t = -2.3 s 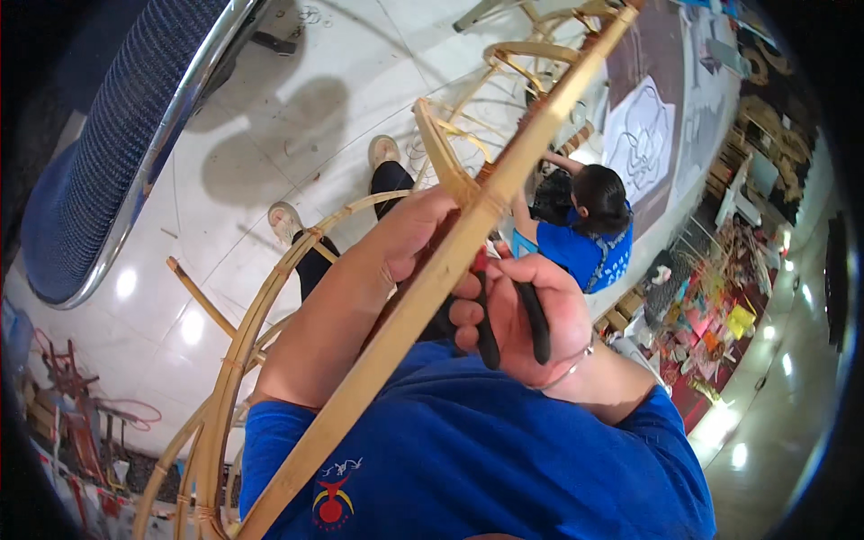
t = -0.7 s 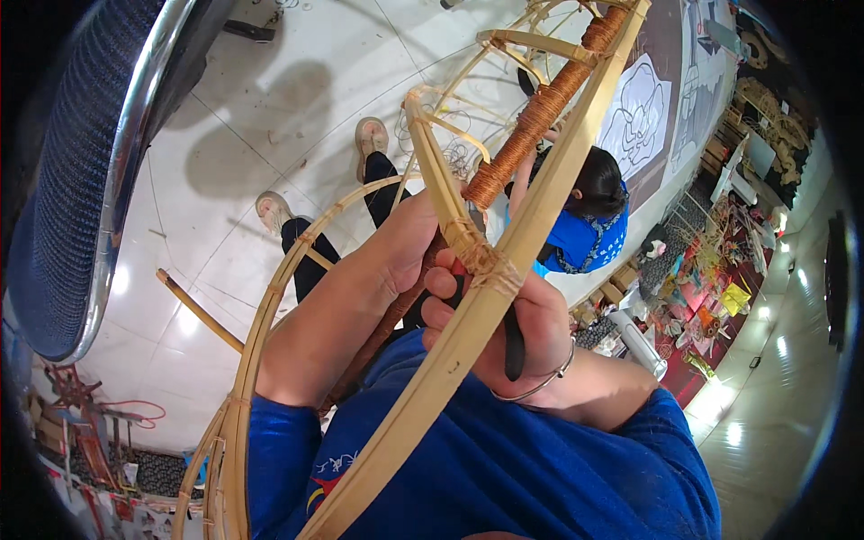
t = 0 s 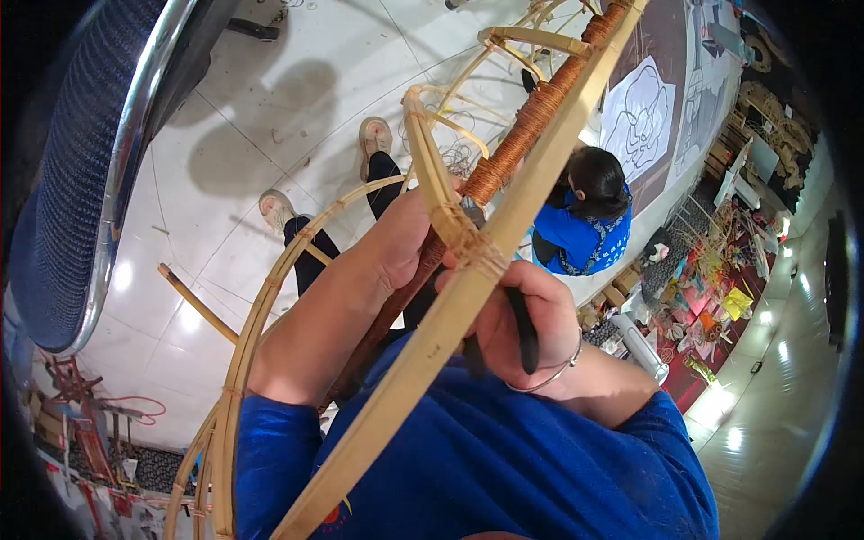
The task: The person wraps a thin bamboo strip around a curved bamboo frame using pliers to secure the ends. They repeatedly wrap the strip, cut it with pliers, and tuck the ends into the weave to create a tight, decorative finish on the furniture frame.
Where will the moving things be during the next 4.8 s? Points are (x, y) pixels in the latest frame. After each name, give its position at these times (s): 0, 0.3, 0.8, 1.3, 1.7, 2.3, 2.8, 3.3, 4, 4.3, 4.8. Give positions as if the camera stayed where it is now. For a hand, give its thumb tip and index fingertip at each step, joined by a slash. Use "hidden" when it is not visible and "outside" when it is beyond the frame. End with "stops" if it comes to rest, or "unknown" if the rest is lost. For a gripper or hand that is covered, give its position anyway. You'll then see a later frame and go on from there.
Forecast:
pliers with red and black handles: (491, 281) (566, 274) (539, 218) (514, 194) (504, 189) (507, 188) (509, 187) (527, 276) (535, 317) (527, 315) (499, 305)
curved bamboo frame: (432, 254) (436, 255) (433, 254) (439, 246) (441, 242) (446, 234) (447, 233) (434, 255) (440, 251) (441, 251) (436, 255)
left hand: (458, 185)/(476, 200) (455, 194)/(475, 206) (471, 235)/(458, 192) (466, 234)/(451, 207) (474, 229)/(456, 208) (491, 235)/(468, 190) (479, 226)/(462, 207) (443, 192)/(465, 201) (465, 182)/(490, 209) (468, 180)/(491, 206) (466, 193)/(479, 202)
right hand: (502, 259)/(463, 256) (574, 280)/(533, 260) (535, 229)/(537, 196) (584, 211)/(545, 182) (561, 185)/(534, 167) (546, 230)/(537, 193) (581, 214)/(539, 170) (543, 283)/(508, 266) (544, 313)/(481, 262) (540, 307)/(486, 264) (521, 272)/(468, 260)

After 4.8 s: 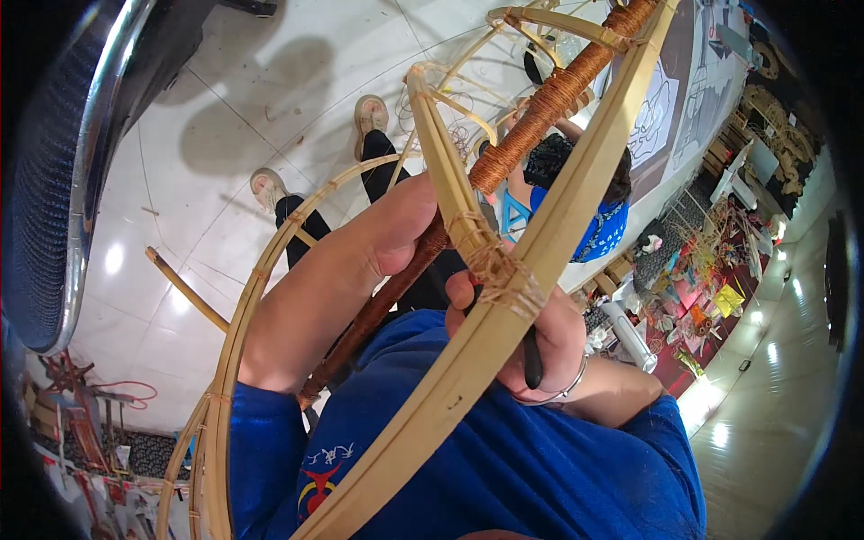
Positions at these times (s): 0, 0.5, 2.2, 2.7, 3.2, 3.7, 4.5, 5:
pliers with red and black handles: (502, 297) (501, 281) (544, 157) (497, 163) (541, 159) (559, 272) (495, 285) (483, 285)
curved bamboo frame: (435, 240) (428, 243) (419, 234) (408, 244) (418, 245) (429, 243) (440, 238) (438, 236)
left hand: (469, 176)/(481, 186) (466, 175)/(483, 190) (456, 221)/(433, 184) (463, 219)/(440, 195) (475, 219)/(456, 190) (477, 209)/(468, 186) (470, 182)/(487, 203) (469, 189)/(491, 205)
right hand: (527, 264)/(471, 248) (504, 297)/(473, 233) (590, 174)/(542, 150) (582, 195)/(500, 150) (584, 187)/(530, 161) (550, 301)/(544, 261) (530, 289)/(465, 269) (519, 296)/(459, 277)

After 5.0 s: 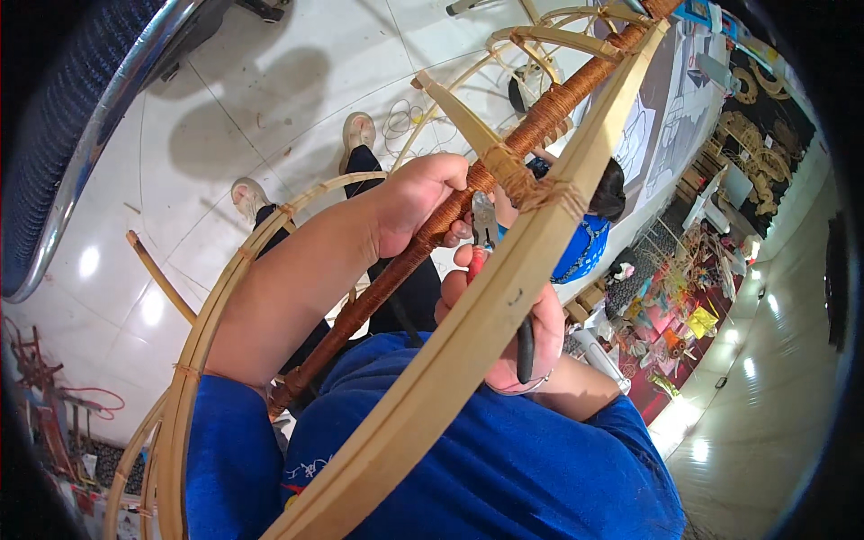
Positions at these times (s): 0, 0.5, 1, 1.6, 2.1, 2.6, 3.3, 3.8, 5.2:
pliers with red and black handles: (487, 265) (479, 266) (477, 256) (504, 273) (496, 258) (475, 256) (475, 259) (502, 289) (477, 262)
left hand: (470, 181)/(489, 199) (472, 180)/(494, 205) (470, 170)/(490, 194) (486, 164)/(508, 195) (475, 172)/(504, 194) (469, 169)/(493, 194) (465, 171)/(483, 198) (458, 181)/(484, 198) (467, 162)/(494, 191)
right hand: (522, 277)/(464, 256) (516, 272)/(461, 247) (509, 251)/(455, 228) (528, 256)/(468, 245) (521, 234)/(459, 221) (500, 246)/(449, 228) (495, 248)/(455, 228) (520, 260)/(459, 244) (504, 247)/(462, 227)

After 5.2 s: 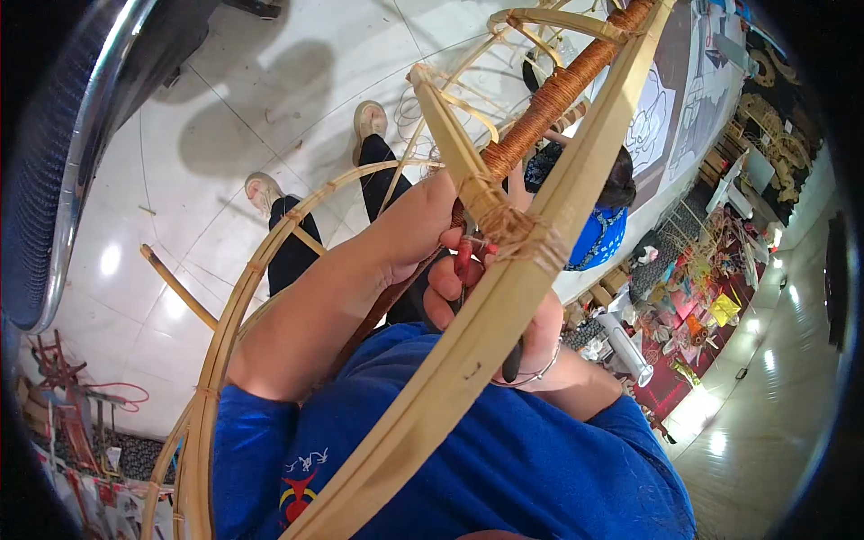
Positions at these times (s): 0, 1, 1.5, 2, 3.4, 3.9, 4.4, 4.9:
pliers with red and black handles: (475, 275) (489, 290) (520, 313) hidden (516, 285) (505, 293) (502, 283) (486, 280)
curved bamboo frame: (443, 235) (435, 238) (441, 232) (439, 234) (426, 235) (425, 237) stops
left hand: (469, 163)/(500, 191) (468, 173)/(491, 192) (461, 178)/(489, 196) (465, 173)/(491, 201) (462, 215)/(462, 179) (471, 219)/(467, 175) (475, 218)/(471, 184) (487, 229)/(474, 188)
right hand: (505, 259)/(459, 239) (502, 257)/(454, 237) (532, 300)/(480, 271) (530, 258)/(532, 202) (550, 271)/(484, 264) (530, 254)/(489, 266) (523, 247)/(479, 256) (499, 249)/(466, 250)

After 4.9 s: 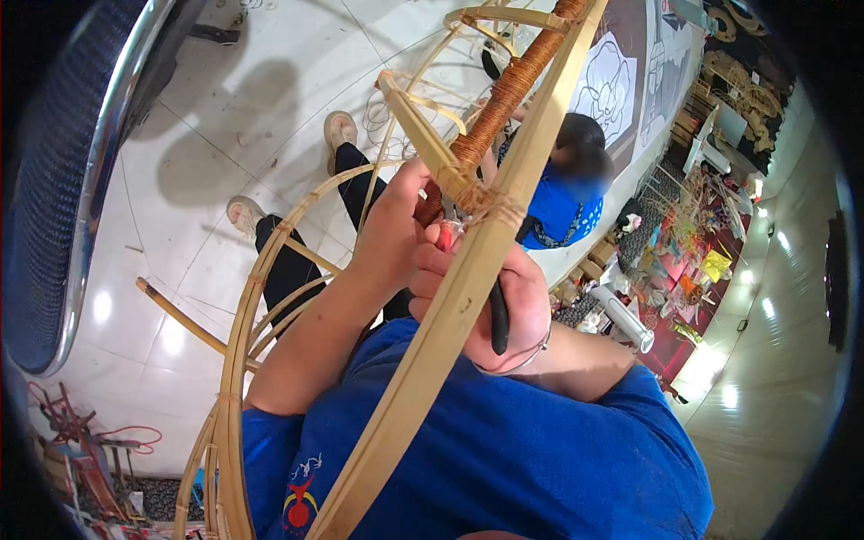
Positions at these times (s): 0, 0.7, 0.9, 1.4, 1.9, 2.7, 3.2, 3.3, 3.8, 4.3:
pliers with red and black handles: (467, 259) (454, 256) (456, 254) (456, 244) (462, 250) (492, 262) (475, 257) (474, 257) (471, 253) (501, 263)
left hand: (463, 214)/(446, 179) (438, 225)/(427, 176) (448, 226)/(435, 178) (461, 230)/(435, 171) (454, 229)/(433, 174) (437, 217)/(427, 178) (447, 215)/(432, 171) (452, 217)/(435, 172) (443, 222)/(443, 165) (445, 213)/(422, 178)
right hand: (475, 229)/(445, 234) (471, 216)/(427, 232) (467, 215)/(426, 230) (469, 212)/(429, 227) (471, 209)/(433, 229) (504, 225)/(470, 243) (487, 228)/(455, 238) (486, 227)/(453, 240) (483, 225)/(447, 238) (517, 234)/(473, 248)

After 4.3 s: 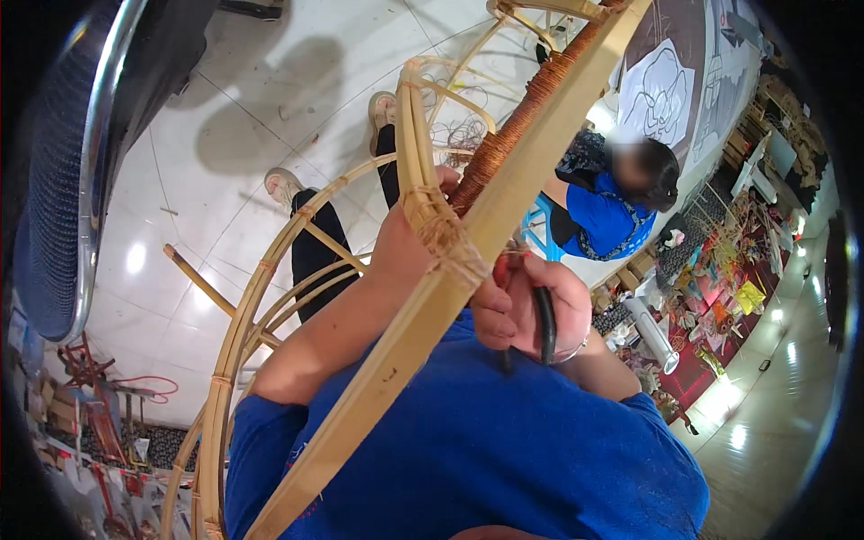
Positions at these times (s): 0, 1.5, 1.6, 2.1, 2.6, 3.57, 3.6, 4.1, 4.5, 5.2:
pliers with red and black handles: (520, 281) (507, 302) (496, 307) (488, 302) (500, 271) (531, 243) (530, 243) (461, 322) (425, 352) (486, 313)
curved bamboo frame: (435, 232) (354, 320) (358, 315) (378, 281) (397, 259) (301, 128) (303, 127) (320, 162) (345, 150) (405, 216)
left hand: (471, 216)/(450, 177) (381, 326)/(365, 294) (385, 321)/(369, 288) (446, 249)/(421, 202) (427, 233)/(416, 199) (240, 372)/(216, 367) (238, 370)/(213, 365) (216, 330)/(196, 313) (229, 313)/(202, 290) (308, 405)/(288, 422)
right hand: (541, 252)/(492, 260) (516, 279)/(497, 277) (508, 285)/(490, 281) (494, 283)/(478, 275) (496, 273)/(490, 264) (528, 244)/(527, 242) (526, 247)/(526, 246) (455, 326)/(455, 325) (423, 355)/(418, 354) (483, 314)/(481, 314)

